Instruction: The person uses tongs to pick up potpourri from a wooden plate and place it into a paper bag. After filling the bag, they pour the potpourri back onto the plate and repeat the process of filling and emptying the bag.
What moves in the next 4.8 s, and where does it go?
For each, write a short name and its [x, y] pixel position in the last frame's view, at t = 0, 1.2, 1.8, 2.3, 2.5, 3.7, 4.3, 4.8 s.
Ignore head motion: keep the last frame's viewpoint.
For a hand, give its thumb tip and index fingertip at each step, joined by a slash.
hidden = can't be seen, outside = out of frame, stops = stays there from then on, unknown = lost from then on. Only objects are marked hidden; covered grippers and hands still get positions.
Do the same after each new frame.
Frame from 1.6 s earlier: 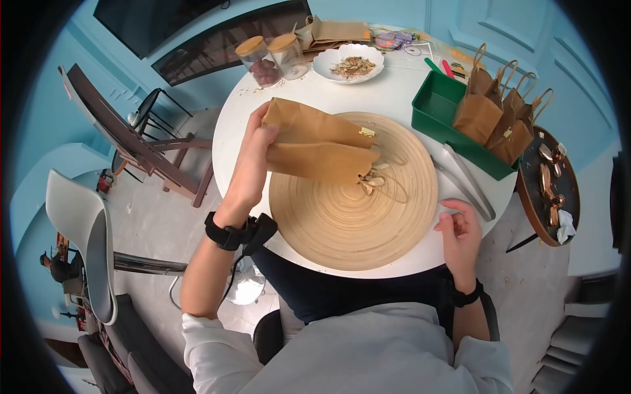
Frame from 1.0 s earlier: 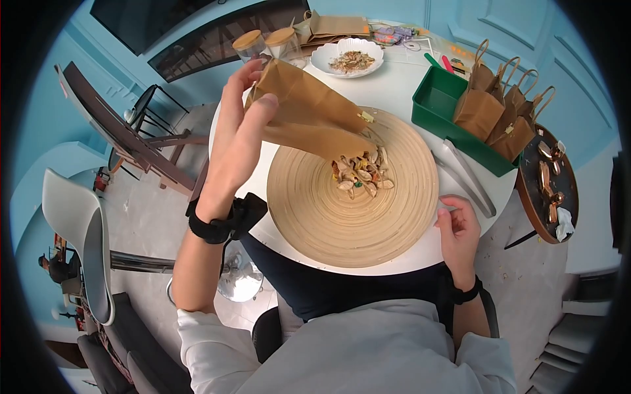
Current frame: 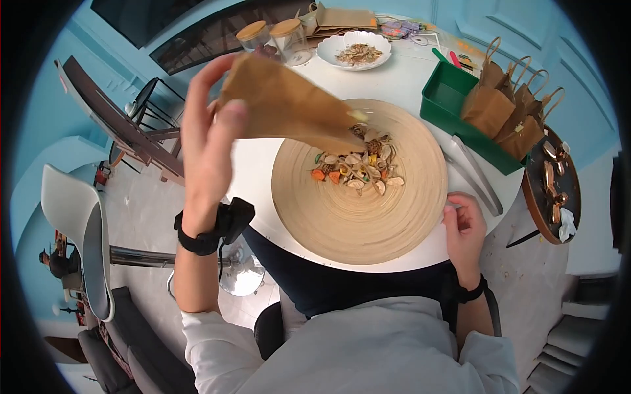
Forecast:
brown paper bag with small yellow clip: [288, 103] [320, 75] [312, 79] [269, 108] [268, 114] [278, 60] [352, 66] [328, 77]
left hand: [250, 106]/[244, 64] [327, 114]/[244, 50] [291, 92]/[242, 53] [210, 97]/[273, 93] [208, 104]/[280, 99] [225, 76]/[238, 59] [310, 63]/[269, 56] [280, 65]/[267, 62]
right hand: [447, 209]/[450, 200] [371, 132]/[358, 93] [387, 109]/[377, 81] [354, 115]/[358, 102] [315, 104]/[325, 101] [355, 85]/[341, 73] [370, 126]/[373, 90] [347, 138]/[347, 101]

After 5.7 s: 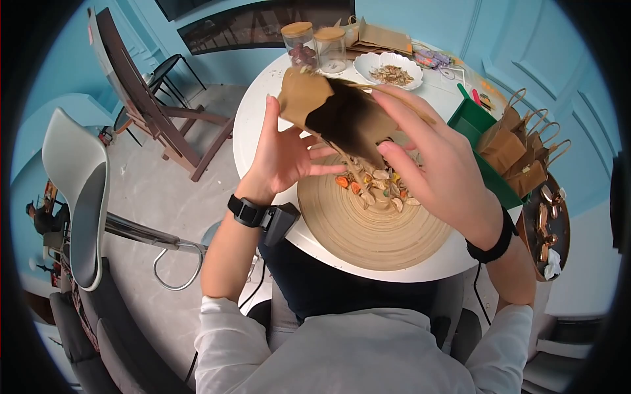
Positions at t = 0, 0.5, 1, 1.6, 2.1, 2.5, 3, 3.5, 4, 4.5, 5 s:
brown paper bag with small yellow clip: [337, 113] [320, 124] [315, 147] [260, 73] [266, 79] [260, 77] [254, 77] [274, 69] stops
brown paper bag with wooden clothespin: [502, 142] [502, 142] [502, 142] [502, 142] [502, 142] [502, 142] [502, 142] [499, 145] [500, 115] [406, 118] [362, 145]
left hand: [270, 95]/[328, 114] [253, 146]/[249, 132] [282, 154]/[282, 120] [231, 71]/[222, 60] [248, 76]/[242, 67] [246, 75]/[239, 68] [239, 77]/[236, 78] [237, 83]/[226, 84] [325, 100]/[338, 115] [328, 86]/[394, 106] [290, 98]/[342, 111]
right hand: [391, 145]/[381, 99] [362, 115]/[358, 93] [347, 109]/[348, 105] [453, 185]/[451, 165] [471, 190]/[471, 169] [480, 184]/[479, 164] [483, 184]/[482, 163] [515, 135]/[519, 136] [526, 93]/[530, 104] [449, 191]/[453, 173] [453, 209]/[486, 157]

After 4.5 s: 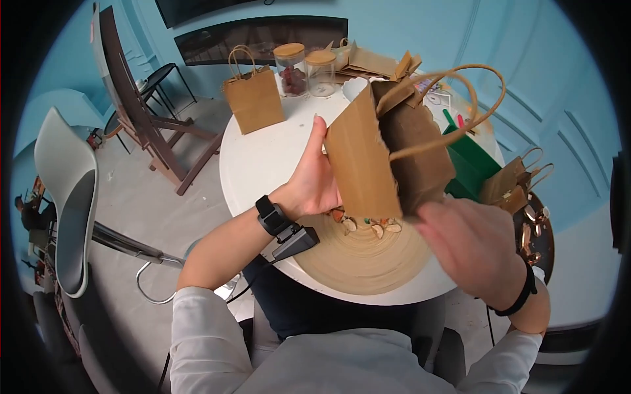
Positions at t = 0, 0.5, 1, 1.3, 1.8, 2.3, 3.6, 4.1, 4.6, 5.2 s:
brown paper bag with wooden clothespin: [389, 148] [346, 172] [332, 168] [350, 164] [356, 156] [345, 154] [311, 150] [313, 134] [295, 135] [298, 141]
left hand: [315, 116]/[378, 137] [277, 125]/[327, 140] [283, 118]/[311, 126] [314, 122]/[324, 122] [347, 130]/[339, 105] [326, 124]/[324, 96] [252, 96]/[286, 95] [260, 98]/[288, 97] [247, 100]/[281, 90] [261, 103]/[307, 97]
right hand: [425, 225]/[429, 209] [427, 243]/[461, 196] [432, 181]/[442, 183] [434, 186]/[440, 189] [423, 198]/[426, 196] [413, 198]/[417, 198] [399, 175]/[415, 178] [406, 187]/[409, 178] [414, 216]/[395, 202] [362, 224]/[343, 194]

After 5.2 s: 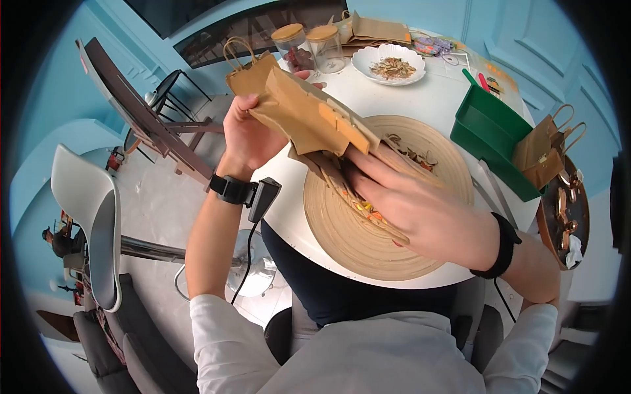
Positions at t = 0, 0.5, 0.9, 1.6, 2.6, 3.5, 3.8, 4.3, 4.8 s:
brown paper bag with wooden clothespin: [308, 123] [299, 127] [289, 133] [282, 129] [259, 112] [268, 99] stops
left hand: [255, 91]/[308, 75] [242, 98]/[291, 80] [230, 107]/[278, 91] [228, 126]/[257, 113] [240, 123]/[242, 128] [245, 108]/[229, 105] [225, 93]/[209, 85] [252, 133]/[248, 122] [291, 173]/[291, 157]
right hand: [387, 207]/[361, 176] [401, 228]/[371, 165] [437, 205]/[420, 171] [316, 104]/[342, 117] [402, 118]/[408, 102] [450, 162]/[452, 147] [478, 163]/[478, 145] [576, 109]/[582, 115] [568, 104]/[576, 119]

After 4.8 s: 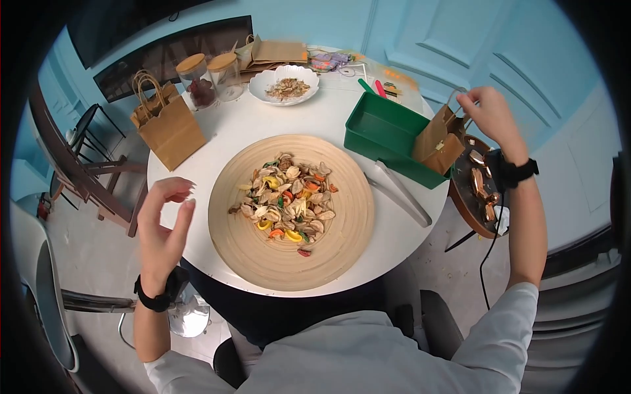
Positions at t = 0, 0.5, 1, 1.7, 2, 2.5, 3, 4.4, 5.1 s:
brown paper bag with clothespin and yellow clip: [441, 141] [400, 77] [174, 131] [209, 210] [228, 215] [231, 185] [231, 186] [272, 176] [242, 156]
left hand: [189, 204]/[187, 189] [232, 178]/[281, 198] [138, 178]/[216, 137] [137, 225]/[200, 152] [145, 203]/[209, 162] [149, 171]/[195, 159] [168, 163]/[204, 164] [229, 224]/[214, 161] [196, 196]/[177, 127]
right hand: [464, 90]/[475, 102] outside/[428, 15] outside/[230, 50] [302, 314]/[295, 302] [331, 336]/[315, 303] [303, 214]/[278, 198] [307, 211]/[279, 177] [334, 198]/[326, 167] [310, 189]/[307, 161]

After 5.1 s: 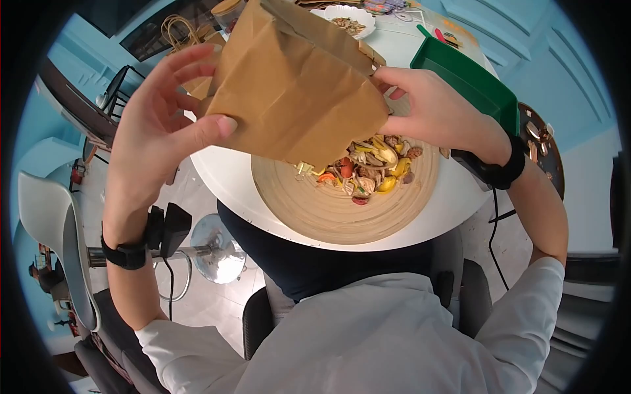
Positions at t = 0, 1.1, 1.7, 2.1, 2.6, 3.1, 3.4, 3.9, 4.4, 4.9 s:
brown paper bag with clothespin and yellow clip: [294, 87] [247, 54] [226, 140] [217, 149] [243, 64] [277, 61] [275, 64] [262, 66] [205, 107] [207, 157]
left hand: [235, 125]/[212, 51] [137, 71]/[181, 55] [152, 127]/[213, 90] [152, 131]/[217, 90] [135, 58]/[198, 38] outside/[241, 5] outside/[246, 12] outside/[233, 11] [125, 120]/[166, 89] [133, 144]/[199, 100]
right hand: [377, 127]/[373, 95] [343, 89]/[327, 39] [325, 154]/[261, 106] [327, 154]/[284, 124] [329, 101]/[328, 82] [342, 113]/[327, 67] [343, 131]/[322, 93] [330, 119]/[311, 99] [340, 109]/[301, 83] [294, 205]/[249, 170]

